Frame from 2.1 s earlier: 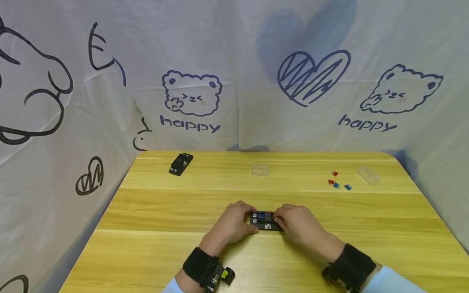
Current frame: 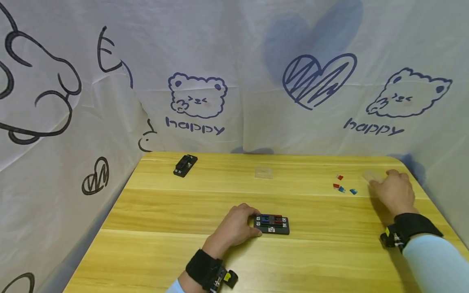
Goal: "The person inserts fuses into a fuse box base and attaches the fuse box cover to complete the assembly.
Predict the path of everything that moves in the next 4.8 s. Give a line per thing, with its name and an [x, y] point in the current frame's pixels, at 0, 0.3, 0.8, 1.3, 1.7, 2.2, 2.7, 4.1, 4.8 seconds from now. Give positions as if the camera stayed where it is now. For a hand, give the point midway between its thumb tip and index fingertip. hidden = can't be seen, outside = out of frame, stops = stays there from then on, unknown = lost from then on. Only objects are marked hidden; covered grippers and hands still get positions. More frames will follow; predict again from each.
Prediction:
clear plastic fuse box cover: [374, 179] [373, 179] [373, 179] [361, 176] [324, 183] [288, 202] [274, 213] [273, 218] [271, 218]
left hand: [258, 220] [258, 220] [258, 220] [258, 220] [258, 220] [258, 220] [258, 220] [259, 219] [263, 211]
right hand: [371, 175] [370, 178] [370, 182] [355, 176] [319, 183] [288, 201] [275, 211] [273, 214] [274, 214]

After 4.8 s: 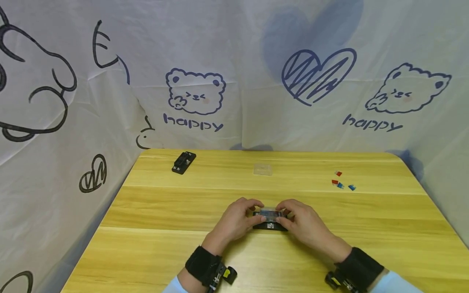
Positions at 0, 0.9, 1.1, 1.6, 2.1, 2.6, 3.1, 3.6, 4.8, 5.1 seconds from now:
black fuse box base: [270, 221] [271, 221] [271, 221] [271, 222] [265, 217] [244, 204] stops
clear plastic fuse box cover: [270, 215] [271, 216] [271, 215] [271, 215] [265, 211] [244, 198] stops
left hand: [262, 208] [261, 209] [261, 209] [258, 215] [253, 210] [234, 200] [232, 198] [219, 188] [182, 168] [183, 168]
right hand: [273, 211] [273, 212] [273, 212] [275, 211] [280, 212] [281, 212] [281, 212] [283, 220] [285, 226] [285, 226]

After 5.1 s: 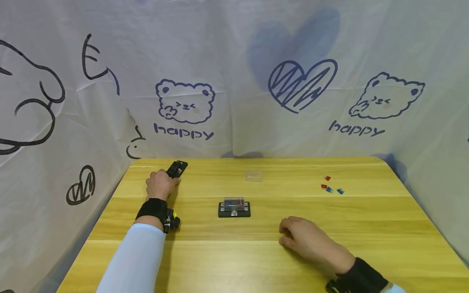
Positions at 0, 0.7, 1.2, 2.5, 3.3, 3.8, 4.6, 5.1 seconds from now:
black fuse box base: [176, 171] [186, 178] [199, 187] [262, 229] [271, 232] stops
left hand: [175, 176] [182, 179] [194, 189] [250, 224] [258, 228] stops
right hand: [276, 231] [276, 231] [276, 232] [272, 224] [277, 230] [277, 230] [277, 229] [291, 210]

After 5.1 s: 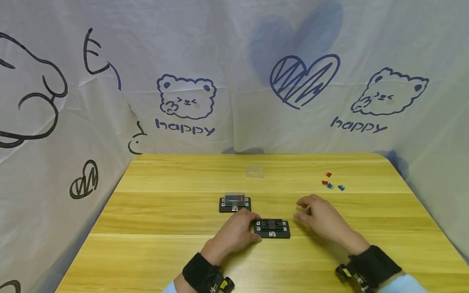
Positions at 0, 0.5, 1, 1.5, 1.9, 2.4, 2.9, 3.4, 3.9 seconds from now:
blue blade fuse: [341, 187] [341, 187] [340, 187] [339, 187] [339, 187] [320, 187] [297, 188] [268, 206] [263, 215]
right hand: [291, 206] [316, 192] [332, 186] [331, 187] [331, 189] [339, 186] [295, 187] [265, 205] [261, 211]

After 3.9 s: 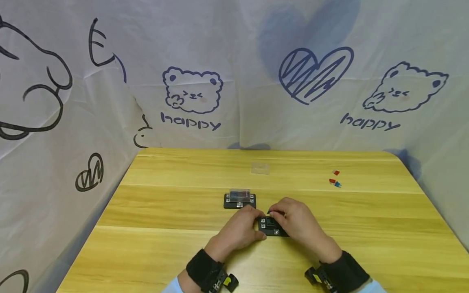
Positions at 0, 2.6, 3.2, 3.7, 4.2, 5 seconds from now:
right hand: [266, 209] [267, 214] [267, 215] [267, 215] [267, 215] [295, 195]

